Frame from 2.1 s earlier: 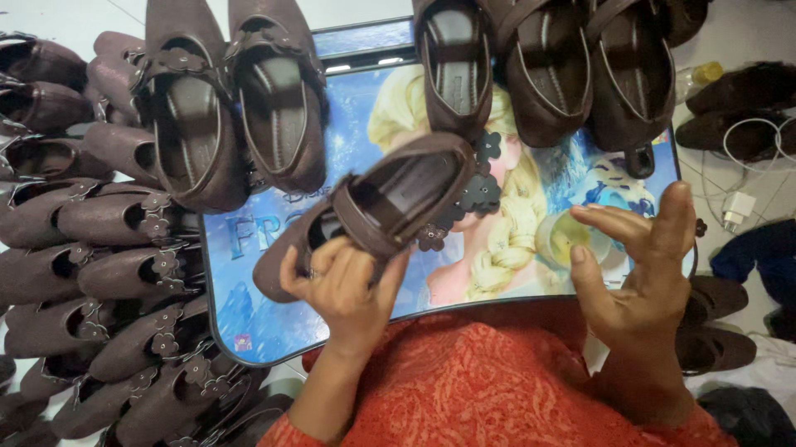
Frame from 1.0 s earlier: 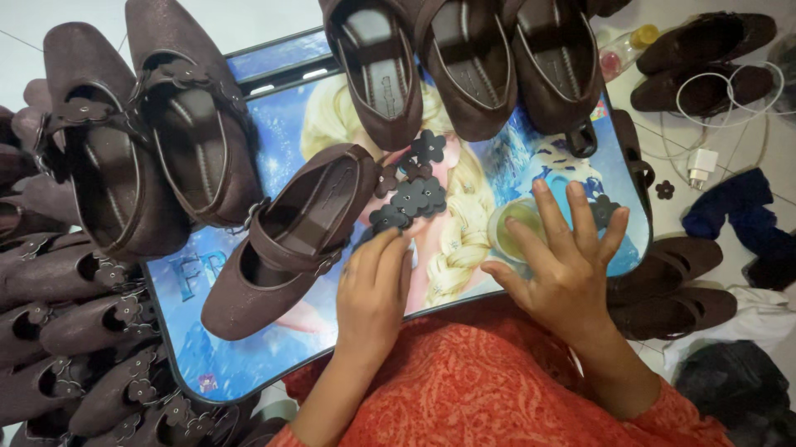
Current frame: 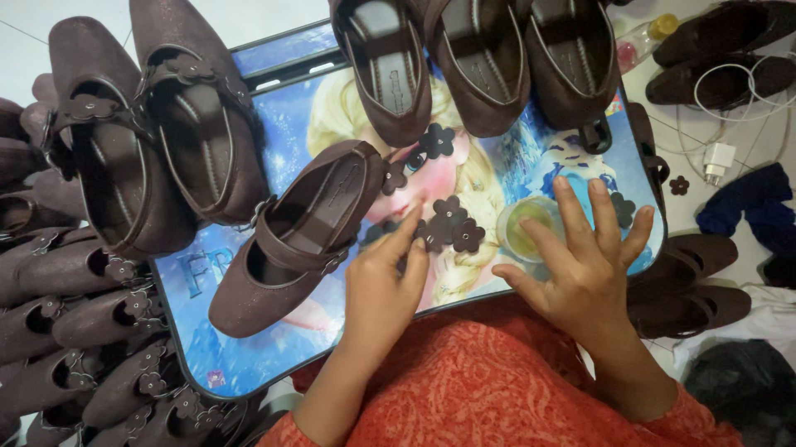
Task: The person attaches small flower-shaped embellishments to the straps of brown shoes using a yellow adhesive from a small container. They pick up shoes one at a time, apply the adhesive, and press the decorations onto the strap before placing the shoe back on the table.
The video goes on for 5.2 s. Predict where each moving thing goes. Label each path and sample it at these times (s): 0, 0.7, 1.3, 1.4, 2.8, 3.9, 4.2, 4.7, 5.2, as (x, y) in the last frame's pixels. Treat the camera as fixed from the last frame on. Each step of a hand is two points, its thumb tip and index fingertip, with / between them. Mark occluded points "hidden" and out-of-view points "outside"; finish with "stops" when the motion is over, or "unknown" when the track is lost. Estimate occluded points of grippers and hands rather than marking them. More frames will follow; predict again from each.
dark flower embellishment: hidden (459, 233) (452, 238) (450, 237) (444, 238) (436, 251) (432, 246) (437, 245) (447, 249)
left hand: (420, 245)/(418, 204) (465, 251)/(465, 231) (441, 251)/(444, 235) (439, 252)/(436, 226) (420, 250)/(404, 205) (416, 253)/(406, 213) (411, 251)/(398, 211) (418, 253)/(402, 212) (426, 254)/(412, 212)
right hand: (495, 265)/(528, 225) (484, 265)/(518, 228) (503, 290)/(546, 264) (508, 295)/(551, 275) (462, 262)/(439, 251) (502, 240)/(488, 222) (497, 226)/(528, 195) (512, 244)/(553, 223) (489, 275)/(480, 256)

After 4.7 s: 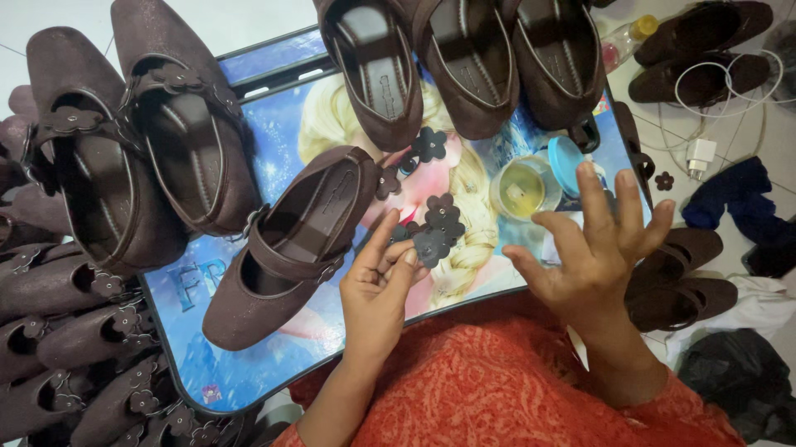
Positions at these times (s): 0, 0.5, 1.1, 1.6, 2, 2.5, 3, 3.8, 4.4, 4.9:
dark flower embellishment: (430, 247) (441, 251) (438, 251) (431, 261) (439, 287) (318, 279) (311, 249) stops
left hand: (412, 256)/(395, 215) (420, 257)/(404, 215) (415, 260)/(401, 217) (410, 265)/(398, 224) (419, 278)/(420, 237) (316, 283)/(308, 275) (284, 246)/(267, 216) (311, 252)/(265, 212) (314, 249)/(269, 212) (317, 251)/(270, 210)
right hand: (504, 244)/(543, 222) (483, 276)/(473, 257) (454, 278)/(435, 268) (536, 295)/(626, 213) (456, 276)/(514, 217) (399, 240)/(403, 133) (323, 233)/(282, 126) (322, 237)/(257, 136) stops

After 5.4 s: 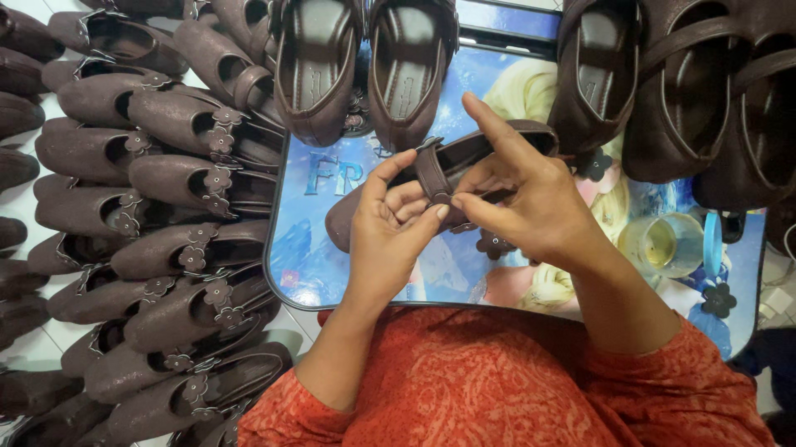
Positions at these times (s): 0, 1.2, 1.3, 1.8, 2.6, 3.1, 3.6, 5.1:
dark flower embellishment: hidden hidden hidden hidden hidden (535, 252) (538, 255) (537, 277)
left hand: (441, 209)/(412, 154) (424, 198)/(408, 150) (425, 199)/(411, 156) (417, 208)/(389, 158) (540, 263)/(548, 235) (526, 272)/(533, 257) (526, 263)/(532, 243) (520, 272)/(509, 212)
right hand: (463, 204)/(474, 96) (445, 213)/(474, 88) (444, 213)/(469, 86) (444, 227)/(459, 110) (663, 304)/(657, 267) (587, 274)/(631, 252) (604, 305)/(652, 287) (564, 299)/(558, 277)

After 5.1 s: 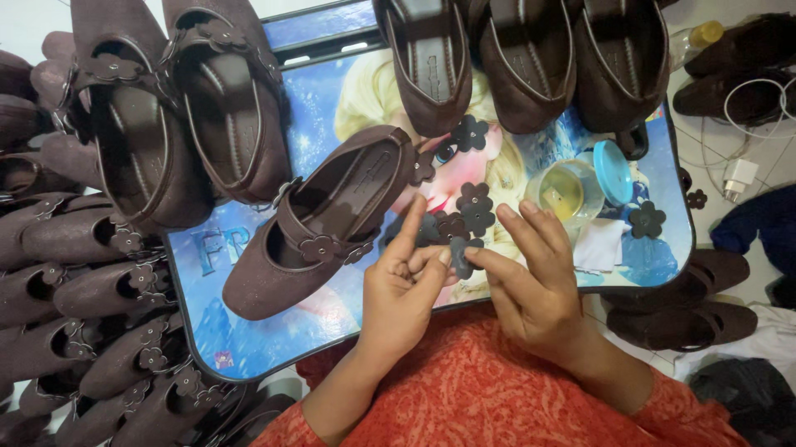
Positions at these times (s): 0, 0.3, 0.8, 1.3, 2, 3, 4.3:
brown strap shoe: (320, 221) (320, 221) (320, 221) (320, 221) (320, 221) (326, 216) (340, 239)
dark flower embellishment: (320, 248) (320, 248) (320, 248) (320, 248) (320, 248) (320, 248) (339, 247)
dark flower embellishment: (463, 257) (462, 249) (454, 248) (455, 270) (386, 277) (335, 191) (350, 203)
left hand: (446, 258)/(419, 199) (439, 252)/(415, 199) (435, 250)/(409, 196) (429, 268)/(423, 217) (354, 272)/(357, 249) (295, 208)/(298, 199) (376, 249)/(339, 227)
right hand: (495, 269)/(476, 253) (481, 278)/(460, 259) (488, 261)/(467, 236) (502, 258)/(494, 235) (417, 268)/(389, 173) (335, 173)/(311, 80) (377, 226)/(344, 128)

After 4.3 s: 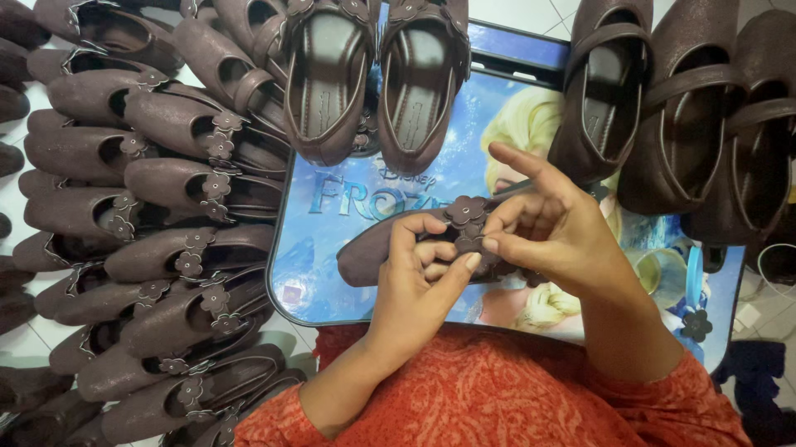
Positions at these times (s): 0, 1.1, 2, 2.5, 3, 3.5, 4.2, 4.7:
brown strap shoe: (450, 241) (459, 247) (461, 250) (460, 251) (461, 252) (459, 249) (462, 230) (462, 227)
dark flower embellishment: (474, 252) (476, 267) (476, 270) (476, 275) (475, 275) (474, 275) (473, 271) (470, 258)
dark flower embellishment: (468, 214) (474, 230) (474, 234) (472, 234) (473, 238) (470, 239) (475, 235) (465, 209)
left hand: (471, 262)/(441, 229) (470, 280)/(443, 233) (470, 281)/(446, 233) (460, 278)/(435, 225) (466, 281)/(443, 229) (475, 282)/(442, 225) (462, 236)/(447, 190) (469, 254)/(437, 157)
right hand: (491, 245)/(495, 149) (488, 274)/(527, 184) (493, 275)/(525, 196) (489, 288)/(535, 206) (485, 289)/(529, 207) (503, 257)/(511, 251) (511, 243)/(532, 191) (476, 299)/(558, 219)

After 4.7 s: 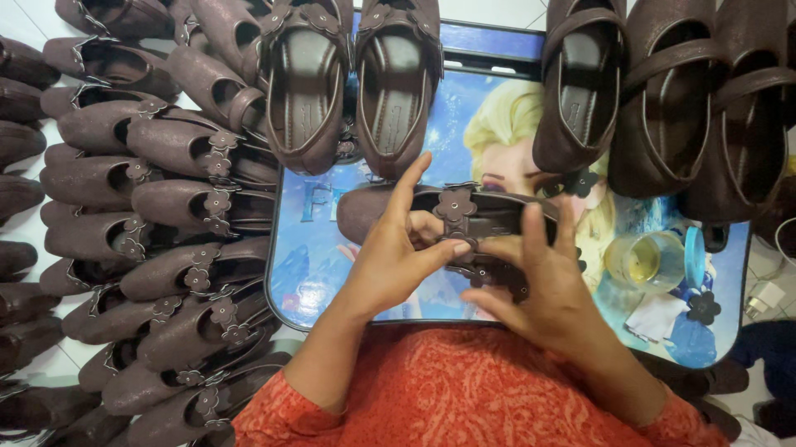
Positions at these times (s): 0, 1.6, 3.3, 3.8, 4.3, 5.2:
brown strap shoe: (450, 223) (494, 38) (488, 89) stops
brown strap shoe: (580, 77) (580, 77) (580, 77) (580, 77) (580, 77) (421, 172)
dark flower embellishment: (464, 255) (448, 68) stops
dark flower embellishment: (455, 206) (481, 40) stops
left hand: (461, 250)/(422, 157) (365, 104)/(332, 38) (280, 269)/(280, 249) (322, 270)/(324, 246) (500, 277)/(513, 246) (401, 321)/(399, 268)
right hand: (471, 294)/(539, 209) (459, 148)/(447, 69) unknown

